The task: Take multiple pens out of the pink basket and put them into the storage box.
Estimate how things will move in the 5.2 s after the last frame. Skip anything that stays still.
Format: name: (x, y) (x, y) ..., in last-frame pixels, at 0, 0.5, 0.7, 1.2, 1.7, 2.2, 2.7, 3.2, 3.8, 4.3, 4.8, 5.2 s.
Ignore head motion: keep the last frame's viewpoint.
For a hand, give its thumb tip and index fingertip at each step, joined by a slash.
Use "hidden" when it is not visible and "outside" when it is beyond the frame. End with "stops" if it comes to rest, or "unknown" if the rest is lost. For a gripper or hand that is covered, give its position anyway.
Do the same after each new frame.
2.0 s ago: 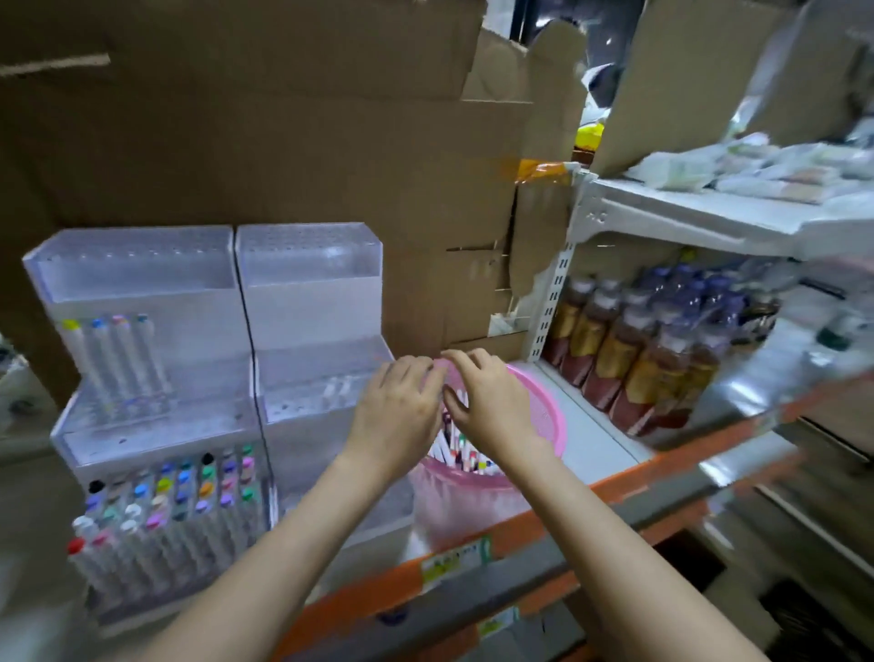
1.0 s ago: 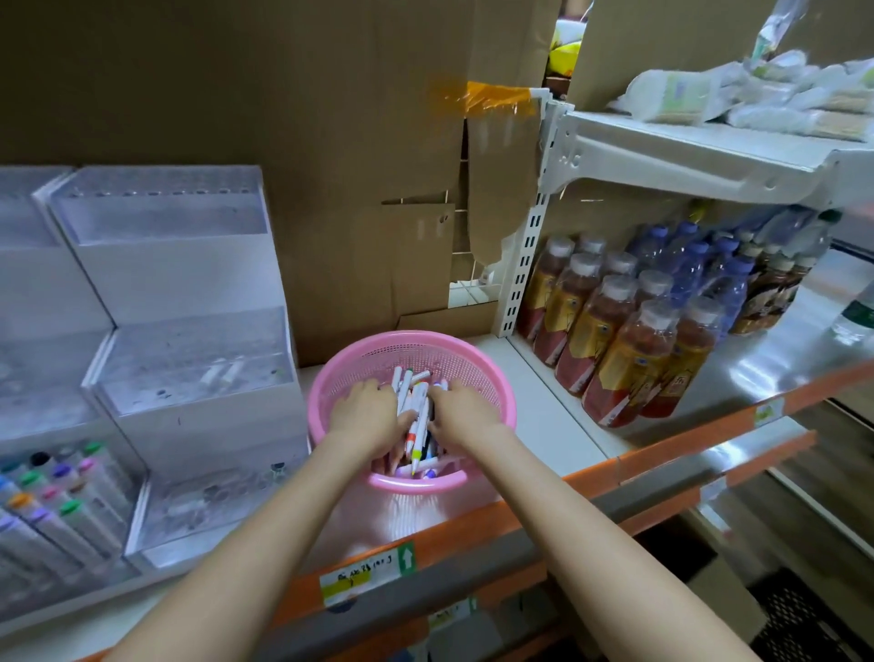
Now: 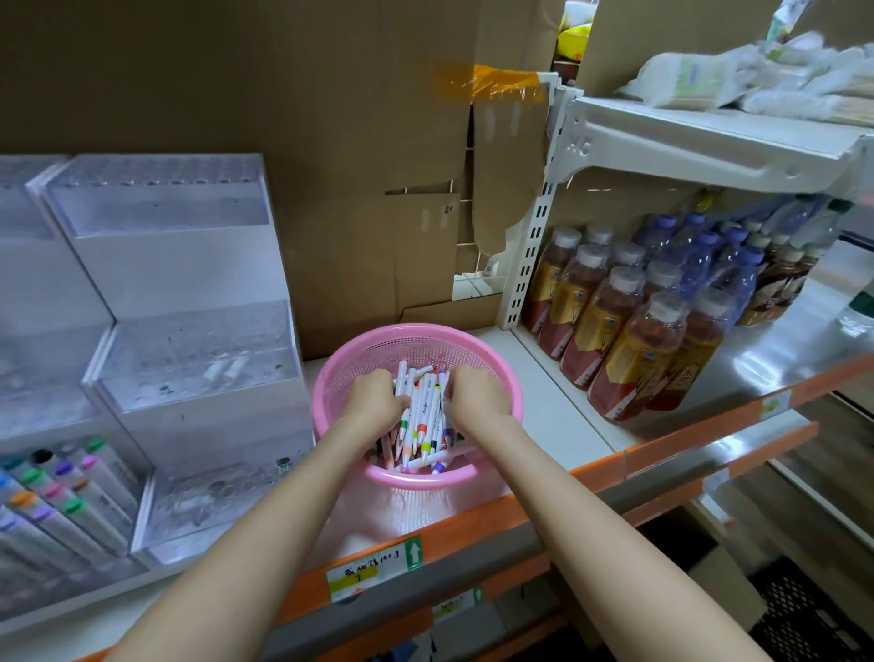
white marker with pink cap: (400, 381) (396, 346) (373, 341) (120, 321) outside outside outside outside outside outside stops
white marker with green cap: (444, 385) (432, 354) (402, 340) (188, 308) outside outside outside outside outside outside outside outside
left hand: (408, 395)/(399, 394) (397, 366)/(396, 307) (377, 362)/(377, 294) (139, 317)/(91, 227) outside outside outside outside outside outside outside outside
right hand: (464, 395)/(453, 401) (430, 373)/(422, 316) (397, 363)/(390, 303) (180, 322)/(164, 233) outside outside outside outside outside outside outside outside

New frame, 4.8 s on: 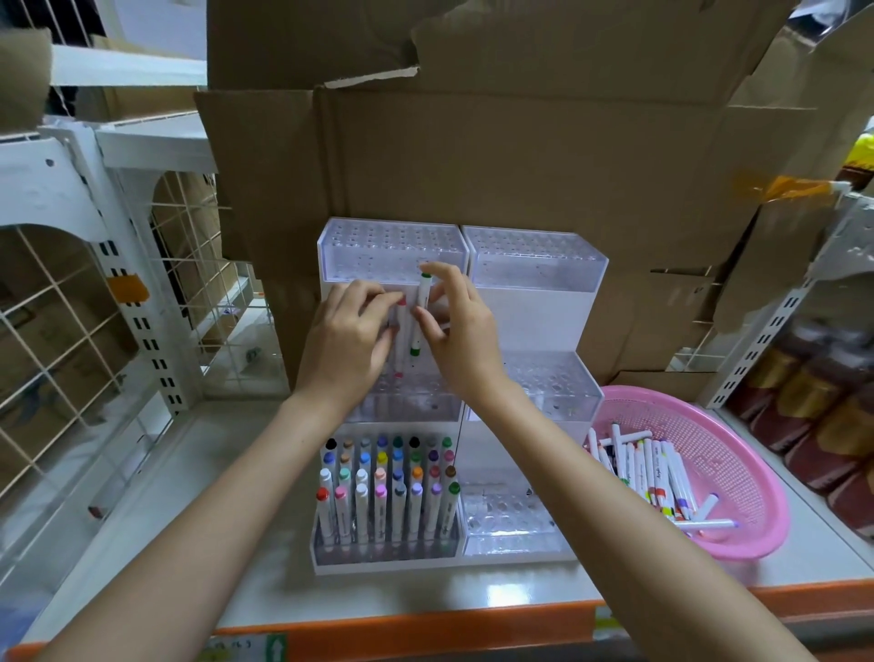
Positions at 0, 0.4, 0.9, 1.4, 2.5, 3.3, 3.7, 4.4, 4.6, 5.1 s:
white marker with green cap: (419, 315) (413, 331) stops
white marker with pale gray cap: hidden hidden hidden hidden hidden (617, 433) (613, 434) (645, 423) (663, 406) (586, 359)
white marker with orange cap: hidden hidden hidden hidden hidden (676, 458) (680, 461) (690, 426) (693, 418) (614, 366)
left hand: (385, 327)/(389, 295) (386, 329)/(390, 293) (390, 333)/(393, 294) (402, 334)/(400, 297) (659, 474)/(646, 432) (629, 454)/(619, 441) (604, 461)/(603, 431) (644, 436)/(656, 393) (661, 425)/(680, 373) (587, 374)/(597, 310)
right hand: (416, 305)/(423, 269) (410, 323)/(411, 293) (414, 320)/(419, 305) (423, 342)/(422, 290) (693, 472)/(683, 451) (692, 472)/(680, 463) (680, 479)/(679, 483) (685, 443)/(683, 389) (685, 430)/(690, 373) (605, 371)/(616, 305)

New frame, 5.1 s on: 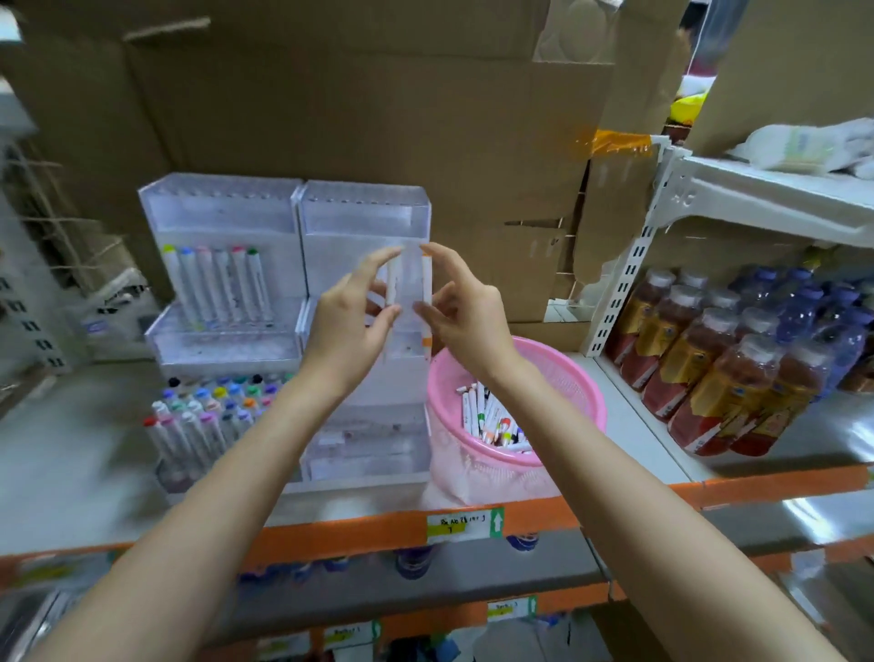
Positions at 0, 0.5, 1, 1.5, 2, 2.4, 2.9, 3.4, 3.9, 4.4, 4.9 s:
white marker with pale gray cap: (393, 291) (255, 235) (251, 223) (264, 236) (270, 252) (275, 264) (280, 275) (277, 281) stops
white marker with orange cap: (426, 299) (296, 245) (281, 226) (288, 235) (288, 240) (288, 243) (290, 249) (285, 250) (290, 260) (290, 271) (291, 286)
left hand: (398, 305)/(396, 245) (262, 247)/(248, 183) (259, 225)/(247, 171) (269, 236)/(259, 196) (268, 232)/(264, 211) (266, 226)/(268, 216) (271, 248)/(274, 242) (263, 266)/(265, 248) (249, 271)/(262, 246) (246, 273)/(260, 246) (246, 281)/(263, 243)
right hand: (420, 304)/(423, 243) (288, 249)/(286, 181) (275, 230)/(278, 171) (279, 236)/(286, 179) (283, 239)/(289, 186) (291, 245)/(287, 189) (290, 250)/(289, 195) (290, 257)/(277, 196) (290, 266)/(282, 209) (288, 270)/(283, 227) (291, 257)/(291, 249)

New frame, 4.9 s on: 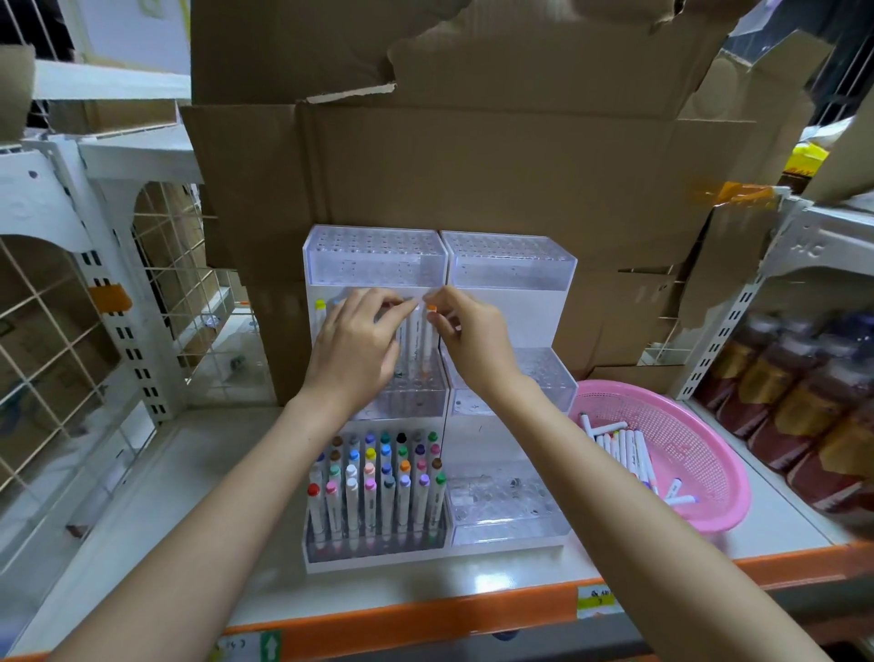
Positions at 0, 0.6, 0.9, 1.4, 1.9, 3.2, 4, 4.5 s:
white marker with dark green cap: hidden hidden hidden hidden hidden (610, 412) (546, 375) (337, 314)
white marker with red cap: hidden hidden hidden hidden hidden (641, 425) (573, 372) (384, 310)
left hand: (387, 335)/(406, 297) (400, 330)/(408, 293) (506, 358)/(504, 325) (634, 442)/(626, 422) (592, 443)/(580, 424) (618, 425)/(617, 402) (552, 370)/(552, 317) (344, 309)/(330, 250)
right hand: (432, 311)/(430, 302) (430, 313)/(442, 298) (509, 339)/(511, 305) (656, 421)/(660, 402) (649, 444)/(642, 436) (644, 439)/(637, 392) (568, 375)/(568, 319) (374, 311)/(380, 250)

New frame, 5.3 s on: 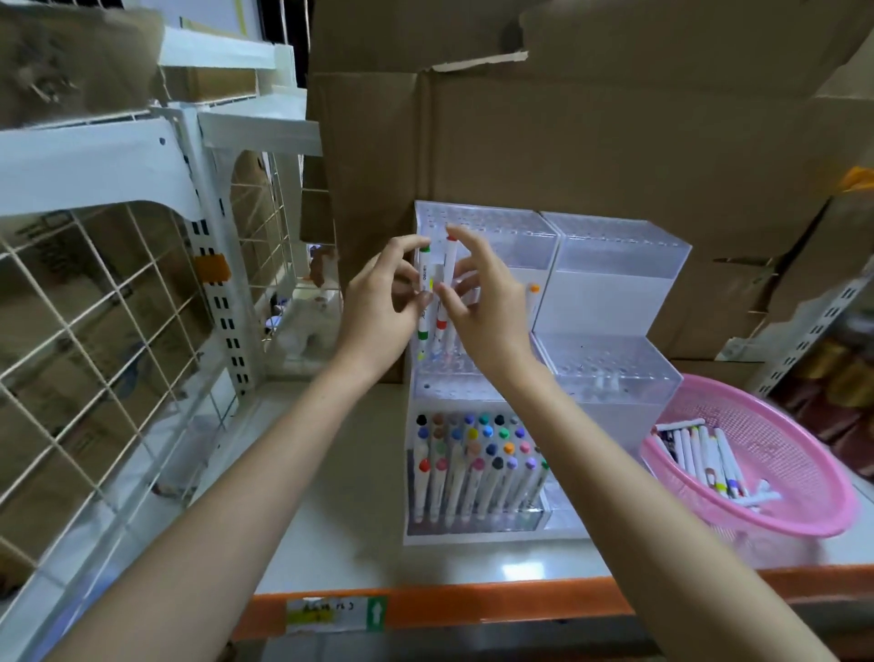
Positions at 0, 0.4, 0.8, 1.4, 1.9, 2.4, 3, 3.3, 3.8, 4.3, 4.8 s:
white marker with dark green cap: (423, 292) (425, 306) (425, 313) (425, 326) (425, 324) (424, 329) (426, 322) stops
white marker with red cap: (445, 283) (446, 290) (447, 293) (446, 298) (439, 319) (441, 328) stops
left hand: (429, 292)/(428, 240) (427, 307)/(435, 260) (422, 314)/(429, 267) (420, 330)/(428, 294) (414, 326)/(429, 288) (404, 332)/(428, 283) (430, 341)/(432, 277) (530, 352)/(526, 296) (749, 448)/(733, 413) (712, 463)/(684, 440) (678, 444)/(684, 437)
right hand: (437, 283)/(452, 226) (443, 285)/(457, 233) (444, 289)/(457, 237) (445, 292)/(454, 245) (433, 316)/(434, 271) (442, 310)/(440, 281) (450, 311)/(452, 274) (543, 332)/(543, 289) (740, 442)/(731, 409) (738, 451)/(726, 437) (740, 446)/(721, 428)

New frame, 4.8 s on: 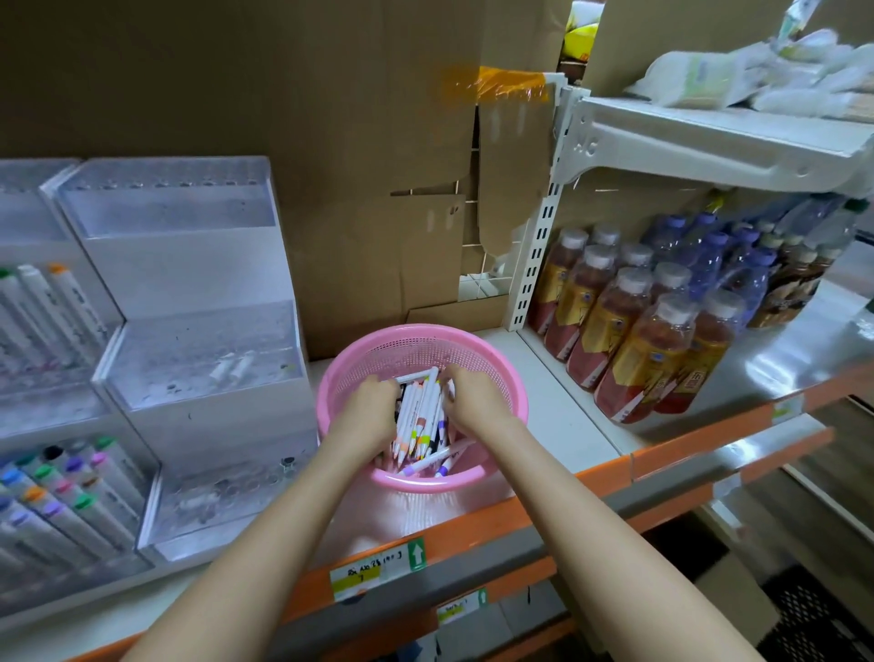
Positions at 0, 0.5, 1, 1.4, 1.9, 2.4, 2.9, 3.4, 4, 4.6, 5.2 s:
white marker with light green cap: hidden hidden (391, 397) (401, 375) (346, 336) (34, 336) outside outside outside outside outside
white marker with pale pink cap: hidden hidden (451, 394) (439, 363) (378, 324) (106, 313) outside outside outside outside outside
left hand: (385, 406)/(398, 396) (392, 417)/(388, 393) (393, 412)/(392, 394) (400, 390)/(409, 343) (355, 340)/(353, 288) (62, 330)/(12, 245) outside outside outside outside outside
right hand: (453, 392)/(443, 376) (451, 413)/(445, 406) (453, 418)/(451, 410) (438, 390)/(434, 332) (371, 348)/(375, 286) (105, 331)/(85, 240) outside outside outside outside outside

